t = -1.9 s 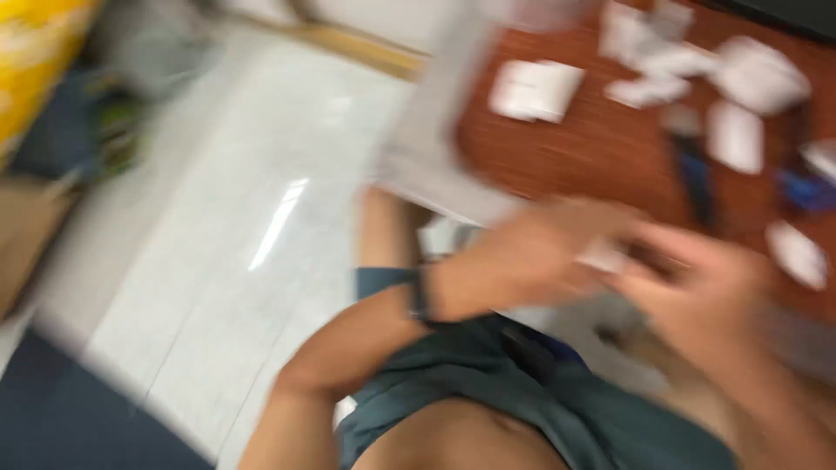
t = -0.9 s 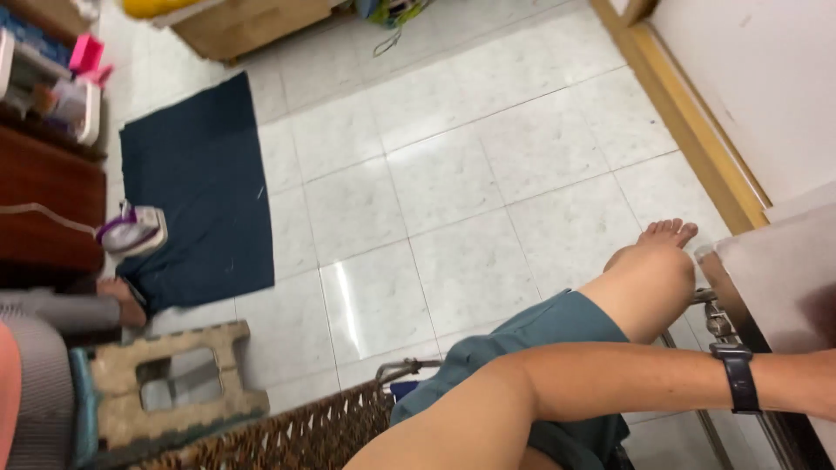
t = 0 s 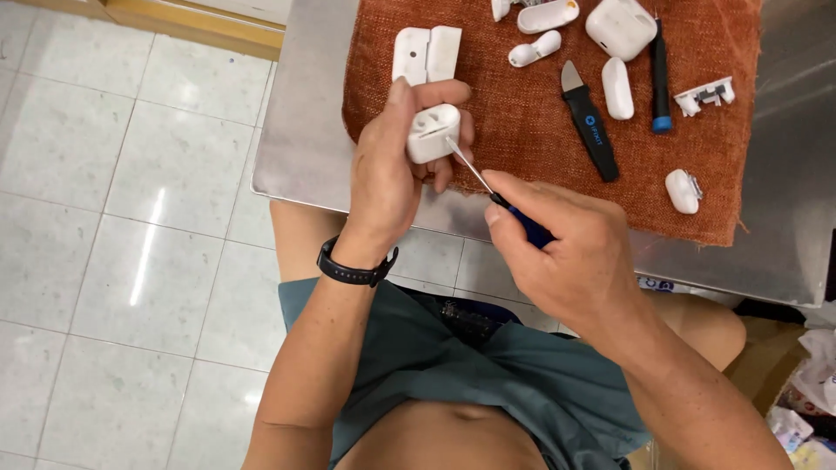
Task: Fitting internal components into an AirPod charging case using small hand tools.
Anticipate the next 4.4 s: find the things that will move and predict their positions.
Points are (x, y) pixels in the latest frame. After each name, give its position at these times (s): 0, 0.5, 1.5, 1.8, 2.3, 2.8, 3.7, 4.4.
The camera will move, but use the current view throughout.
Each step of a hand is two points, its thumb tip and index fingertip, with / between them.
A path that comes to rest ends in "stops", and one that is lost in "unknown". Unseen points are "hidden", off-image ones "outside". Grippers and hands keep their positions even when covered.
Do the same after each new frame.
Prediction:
white lidless AirPods case body: (434, 133) (441, 134) (436, 140) (436, 136) (441, 130) (460, 128) (389, 133) (559, 170)
blue-handled flat screwdriver: (508, 211) (513, 208) (506, 202) (497, 204) (504, 194) (512, 194) (561, 203) (798, 156)
left hand: (400, 85)/(468, 95) (418, 91)/(478, 106) (419, 83)/(468, 132) (416, 70)/(465, 131) (432, 88)/(469, 111) (459, 108)/(485, 104) (365, 92)/(411, 103) (562, 120)/(591, 149)
right hand: (497, 205)/(489, 172) (499, 206)/(484, 177) (484, 206)/(465, 178) (473, 200)/(460, 173) (477, 191)/(462, 164) (490, 191)/(485, 160) (548, 202)/(561, 188) (662, 226)/(709, 205)

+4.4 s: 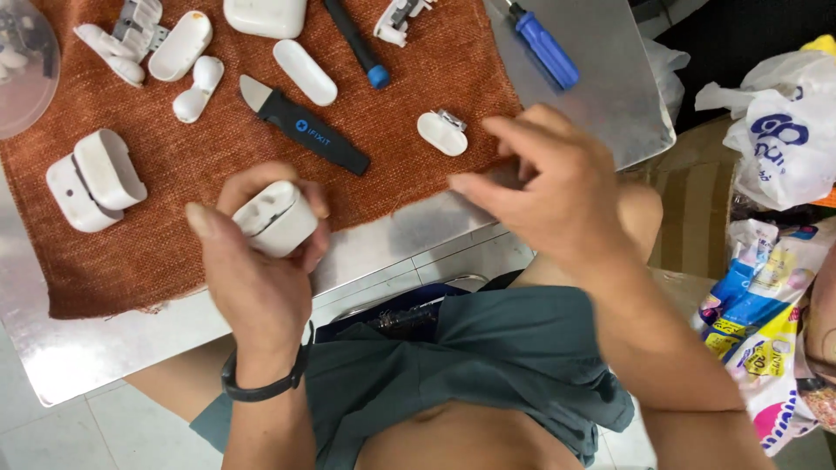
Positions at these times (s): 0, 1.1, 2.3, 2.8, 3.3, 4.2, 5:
white lidless AirPods case body: (277, 219) (337, 187) (300, 184) (232, 189) (219, 199) stops
blue-handled flat screwdriver: (525, 23) (420, 56) (406, 76) stops
white case lid with metal hinge: (443, 132) (443, 132) (440, 133) (438, 135) (412, 141) (418, 134) (428, 147)
left hand: (199, 198)/(291, 178) (322, 166)/(347, 152) (330, 164)/(325, 146) (232, 146)/(235, 170) (400, 164)/(393, 126) (418, 153)/(401, 103) (429, 174)/(411, 116)
right hand: (456, 174)/(483, 127) (455, 51)/(453, 34) (452, 164)/(455, 132) (437, 172)/(462, 139) (416, 155)/(427, 133) (434, 138)/(433, 109) (435, 161)/(444, 119)

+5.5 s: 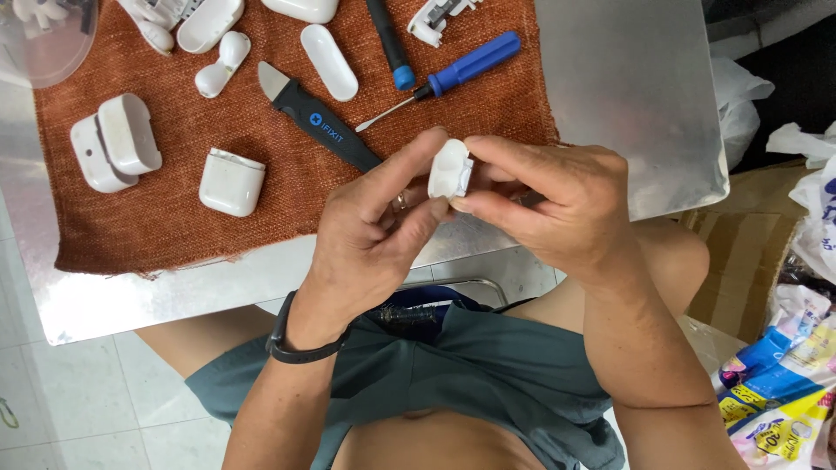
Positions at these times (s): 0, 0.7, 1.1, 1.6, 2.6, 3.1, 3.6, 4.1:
white case lid with metal hinge: (449, 171) (433, 169) (430, 164) (428, 166) (431, 174) (434, 161) (426, 165) (411, 171)
left hand: (448, 206)/(435, 134) (434, 190)/(420, 131) (441, 187)/(420, 134) (423, 170)/(421, 129) (424, 156)/(430, 131) (425, 155)/(432, 139) (416, 173)/(437, 148) (409, 193)/(420, 165)
right hand: (455, 181)/(467, 147) (429, 194)/(456, 143) (444, 173)/(450, 145) (432, 170)/(448, 147) (452, 180)/(451, 141) (422, 193)/(447, 131) (431, 173)/(440, 140) (461, 81)/(435, 90)

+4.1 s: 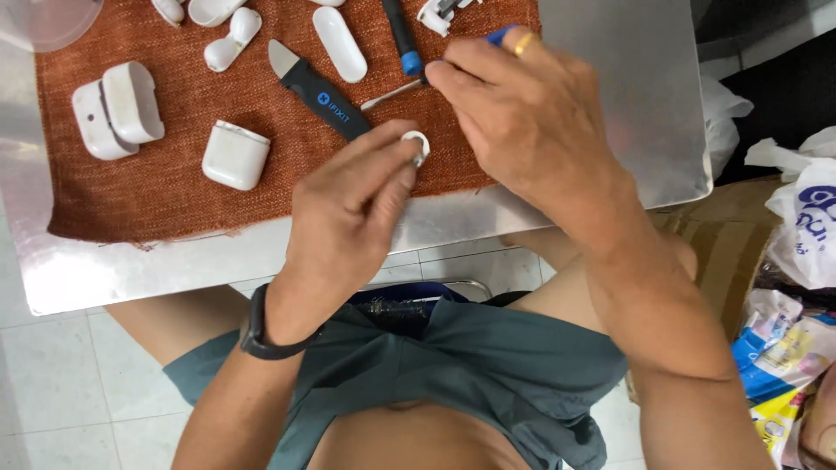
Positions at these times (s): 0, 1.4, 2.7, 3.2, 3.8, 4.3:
blue-handled flat screwdriver: (441, 74) (485, 186) (467, 197) (482, 139) (494, 151) (514, 182)
white case lid with metal hinge: (413, 148) (411, 145) (404, 145) (407, 142) (429, 153) (405, 158)
left hand: (410, 169)/(422, 143) (413, 153)/(411, 137) (408, 150)/(405, 140) (410, 153)/(404, 137) (437, 177)/(430, 141) (408, 166)/(413, 148)
right hand: (465, 63)/(440, 70) (464, 150)/(445, 158) (454, 155)/(431, 146) (451, 110)/(455, 103) (456, 159)/(454, 108) (502, 163)/(485, 178)

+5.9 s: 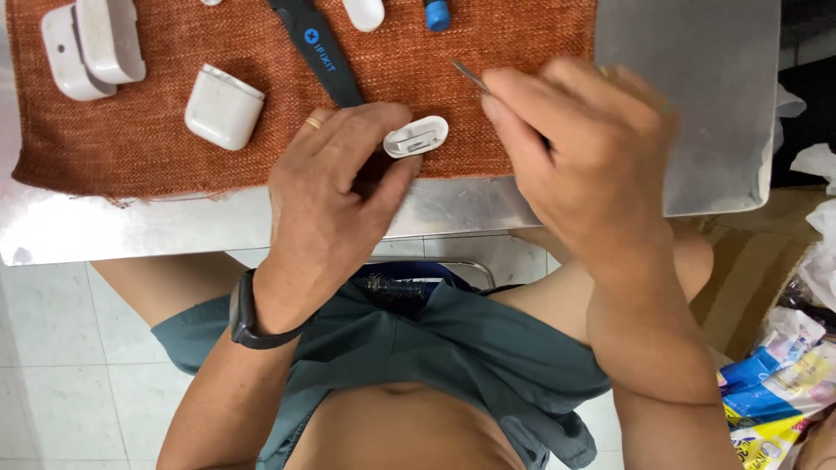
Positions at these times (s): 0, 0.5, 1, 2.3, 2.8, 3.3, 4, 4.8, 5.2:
blue-handled flat screwdriver: (525, 123) (536, 83) stops
left hand: (413, 151)/(412, 119) (411, 148)/(414, 117) (416, 151)/(414, 139) (402, 159)/(412, 160) (399, 156)/(409, 149) (408, 157)/(415, 149) (408, 156)/(417, 141) (405, 150)/(423, 134) (415, 155)/(413, 147)
right hand: (497, 71)/(495, 99) (462, 128)/(457, 138) (447, 121)/(449, 145) (450, 115)/(459, 154) (458, 125)/(456, 154) (472, 142)/(475, 160) (469, 134)/(475, 156) (452, 128)/(448, 148) (438, 129)/(438, 134)

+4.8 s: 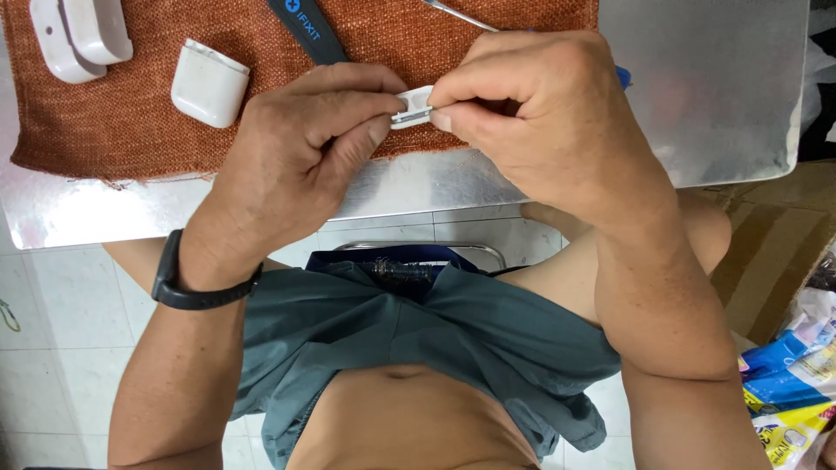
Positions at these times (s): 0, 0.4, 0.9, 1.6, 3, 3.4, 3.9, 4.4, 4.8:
left hand: (388, 121)/(408, 104) (401, 127)/(398, 118) (418, 121)/(411, 100) (422, 126)/(401, 105) (402, 117)/(398, 93) (399, 114)/(402, 97) (407, 132)/(413, 111) (402, 127)/(408, 124) (415, 134)/(411, 115)
right hand: (438, 96)/(434, 117) (423, 97)/(422, 103) (437, 90)/(434, 118) (416, 110)/(417, 116) (435, 75)/(438, 103) (437, 83)/(437, 102) (448, 104)/(452, 135) (448, 100)/(460, 135) (459, 104)/(465, 130)

